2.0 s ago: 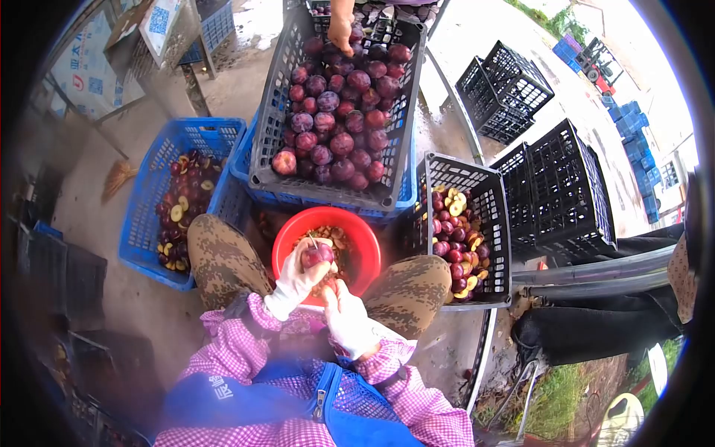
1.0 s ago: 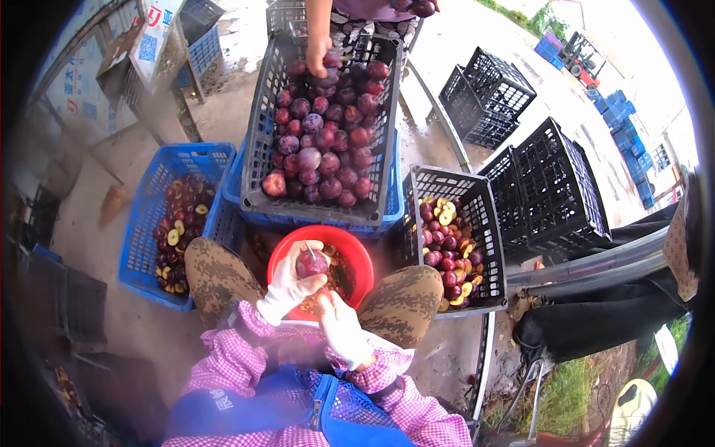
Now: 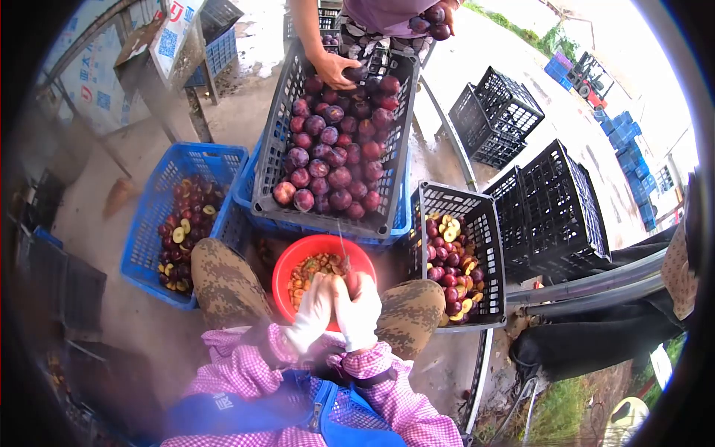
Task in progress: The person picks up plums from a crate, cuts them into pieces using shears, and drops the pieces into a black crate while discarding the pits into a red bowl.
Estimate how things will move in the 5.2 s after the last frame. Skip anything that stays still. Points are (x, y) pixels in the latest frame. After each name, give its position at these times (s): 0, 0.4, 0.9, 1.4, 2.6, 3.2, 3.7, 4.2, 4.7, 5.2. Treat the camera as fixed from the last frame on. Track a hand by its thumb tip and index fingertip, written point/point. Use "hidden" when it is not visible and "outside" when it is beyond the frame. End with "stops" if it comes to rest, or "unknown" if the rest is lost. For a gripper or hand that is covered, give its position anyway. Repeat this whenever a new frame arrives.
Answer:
red-handled paring knife: (346, 261) (326, 279) (379, 257) (393, 271) (385, 282) (334, 279) (342, 287) (333, 303) (338, 304) (326, 305)
dark red plum: (335, 288) (332, 303) (346, 295) (345, 292) hidden hidden hidden hidden hidden hidden
pinkish red plum: hidden hidden hidden hidden (328, 214) (321, 274) (329, 282) (320, 271) (326, 279) (317, 279)
left hand: (327, 289)/(327, 272) (327, 281)/(337, 293) (334, 270)/(336, 299) (317, 269)/(337, 286) (315, 193)/(328, 203) (312, 258)/(322, 260) (323, 262)/(332, 267) (298, 253)/(325, 257) (312, 264)/(328, 263) (319, 274)/(326, 263)
right hand: (338, 275)/(349, 277) (332, 285)/(343, 289) (370, 271)/(355, 275) (374, 265)/(356, 268) (382, 292)/(367, 294) (331, 294)/(335, 293) (341, 292)/(336, 315) (333, 315)/(336, 315) (334, 311)/(337, 308) (323, 311)/(327, 308)

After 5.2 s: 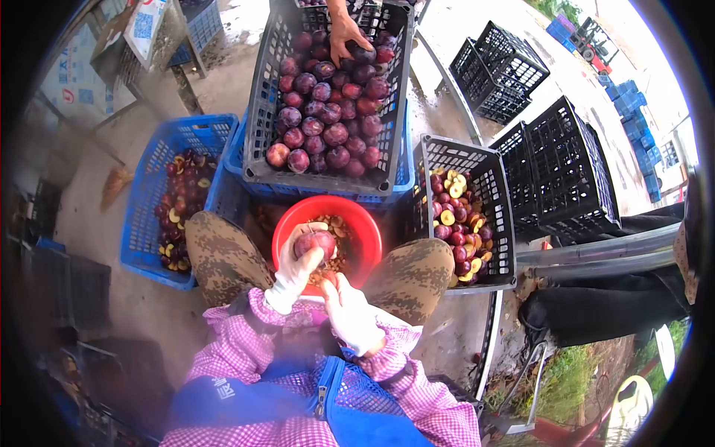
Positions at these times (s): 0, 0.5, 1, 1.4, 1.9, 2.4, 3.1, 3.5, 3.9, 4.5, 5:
red-handled paring knife: (327, 272) (324, 268) (328, 269) (324, 291) (349, 239) (378, 226) (310, 171) (452, 255) (463, 249) (388, 215) (352, 229)
pinkish red plum: (315, 245) (319, 242) (317, 242) (279, 213) (340, 275) (347, 274) (287, 250) hidden hidden hidden hidden
large purple plum: hidden hidden hidden hidden hidden hidden hidden hidden hidden (331, 180) (306, 249)
left hand: (316, 239)/(324, 226) (296, 230)/(327, 231) (311, 237)/(316, 218) (256, 202)/(289, 202) (330, 250)/(339, 250) (329, 244)/(343, 286) (277, 226)/(302, 221) (384, 130)/(372, 100) (378, 96)/(386, 71) (311, 153)/(338, 167) (321, 263)/(302, 217)
right hand: (324, 279)/(329, 274) (321, 275)/(330, 269) (322, 278)/(327, 272) (330, 285)/(338, 279) (342, 250)/(351, 254) (365, 240)/(354, 248) (293, 205)/(286, 190) (449, 258)/(439, 253) (462, 246)/(452, 244) (382, 227)/(368, 229) (330, 244)/(333, 236)

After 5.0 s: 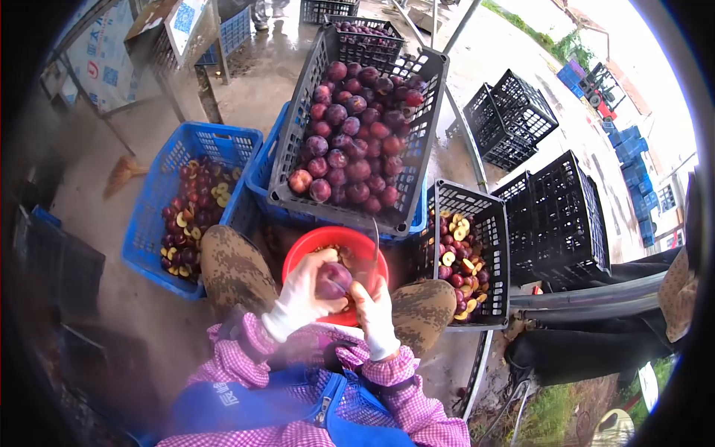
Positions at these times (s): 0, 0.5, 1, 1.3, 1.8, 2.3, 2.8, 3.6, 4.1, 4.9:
red-handled paring knife: (374, 266) (352, 278) (337, 302) (338, 292) (359, 297) (355, 307) (362, 295) (361, 291) (335, 306) (312, 288)
large purple plum: (332, 280) (320, 285) (326, 295) (327, 292) (341, 295) (344, 301) (336, 294) (346, 263) (319, 283) (302, 271)
left hand: (343, 295)/(332, 250) (333, 298)/(322, 260) (335, 314)/(334, 276) (324, 304)/(332, 274) (345, 312)/(348, 277) (345, 322)/(358, 289) (335, 309)/(346, 278) (339, 262)/(348, 244) (316, 287)/(324, 257) (292, 255)/(311, 249)
right hand: (354, 278)/(355, 271) (351, 293)/(347, 296) (337, 311)/(337, 309) (338, 305)/(335, 304) (365, 300)/(356, 325) (358, 317)/(352, 323) (362, 297)/(358, 319) (364, 300)/(362, 301) (333, 315)/(340, 312) (308, 302)/(315, 302)

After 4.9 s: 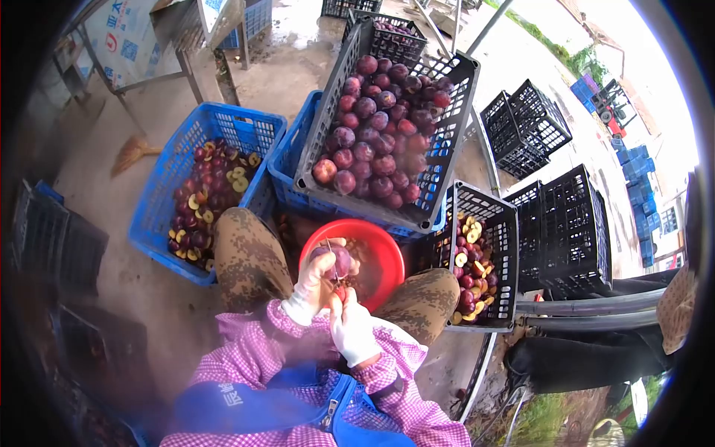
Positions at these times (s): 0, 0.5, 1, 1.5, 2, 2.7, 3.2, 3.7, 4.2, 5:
red-handled paring knife: (337, 279) (346, 286) (354, 289) (350, 288) (349, 285) (355, 282) (386, 277) (397, 249) (391, 250) (536, 267)
large purple plum: (331, 261) (341, 262) (353, 262) (353, 262) (350, 265) (356, 256) (341, 221) (376, 277) (368, 285) hidden
left hand: (324, 244)/(340, 240) (327, 242)/(354, 242) (342, 245)/(364, 250) (344, 238)/(364, 243) (344, 249)/(358, 248) (357, 248)/(356, 239) (333, 206)/(346, 215) (370, 262)/(366, 259) (360, 256)/(372, 277) (333, 151)/(340, 151)
right hand: (333, 293)/(339, 293) (340, 292)/(347, 292) (349, 294)/(356, 292) (345, 292)/(355, 289) (343, 293)/(350, 290) (350, 288)/(355, 286) (375, 287)/(375, 288) (391, 257)/(390, 264) (386, 259)/(387, 260) (523, 266)/(517, 267)

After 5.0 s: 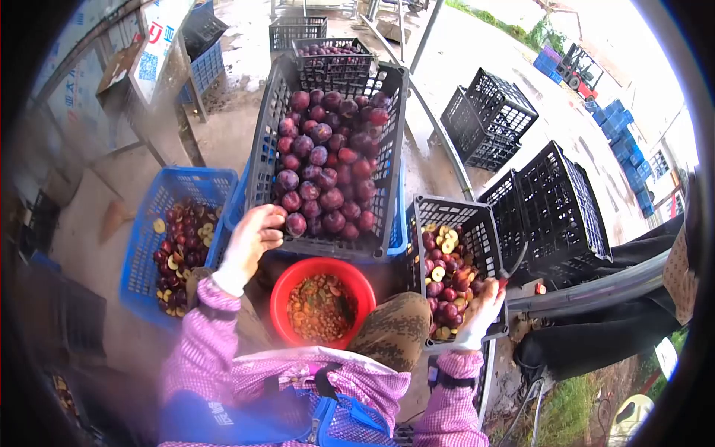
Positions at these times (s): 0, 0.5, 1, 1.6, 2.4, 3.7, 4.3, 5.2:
red-handled paring knife: (508, 274) (432, 288) (356, 293) (329, 320) (335, 328) (322, 326) (323, 321) (322, 316)
small purple plum: hidden hidden (325, 295) (315, 316) (312, 305) (315, 308) (314, 302) (316, 298)
left hand: (258, 206)/(270, 202) (331, 182)/(321, 162) (324, 290)/(327, 276) (317, 331)/(316, 300) (314, 313)/(309, 278) (305, 295)/(317, 296) (306, 296)/(316, 284) (303, 288)/(321, 288)
right hand: (492, 276)/(487, 278) (424, 295)/(414, 298) (356, 303)/(347, 313) (326, 330)/(332, 326) (335, 338)/(343, 339) (322, 332)/(330, 331) (321, 328)/(331, 328) (320, 324)/(331, 326)

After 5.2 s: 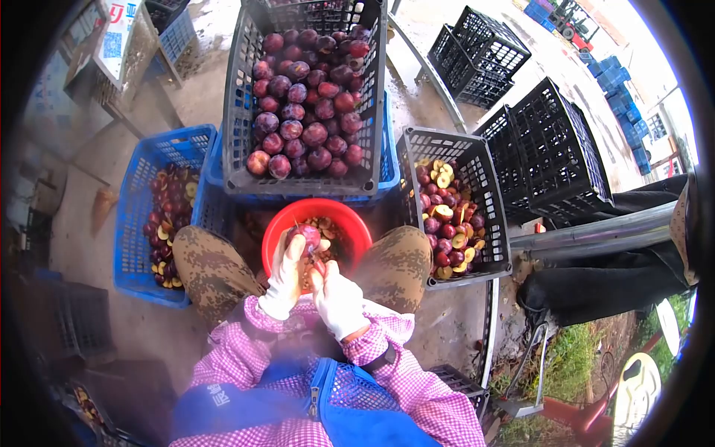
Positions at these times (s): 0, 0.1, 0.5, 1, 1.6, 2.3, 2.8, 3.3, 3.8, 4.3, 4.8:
red-handled paring knife: (314, 259) (317, 263) (342, 222) (332, 236) (385, 222) (438, 238) (167, 386) (238, 318) (454, 243) (472, 249) (471, 254)
small purple plum: (304, 239) (302, 232) (323, 256) (323, 278) (334, 257) hidden hidden hidden hidden hidden hidden
dark purple plum: hidden hidden hidden hidden hidden hidden (291, 157) (364, 195) hidden hidden hidden
left hand: (288, 228)/(310, 227) (276, 221)/(302, 219) (316, 257)/(318, 241) (313, 248)/(326, 277) (293, 235)/(320, 249) (313, 148)/(303, 137) (289, 146)/(288, 145) (360, 201)/(366, 170) (388, 152)/(402, 127) (350, 78)/(338, 60) (364, 51)/(345, 35)
right hand: (313, 268)/(325, 270) (315, 273)/(326, 274) (336, 237)/(342, 236) (330, 248)/(333, 252) (372, 231)/(357, 238) (419, 244)/(407, 241) (264, 384)/(263, 360) (296, 330)/(288, 304) (448, 254)/(437, 255) (460, 264)/(459, 252) (463, 253)/(456, 252)

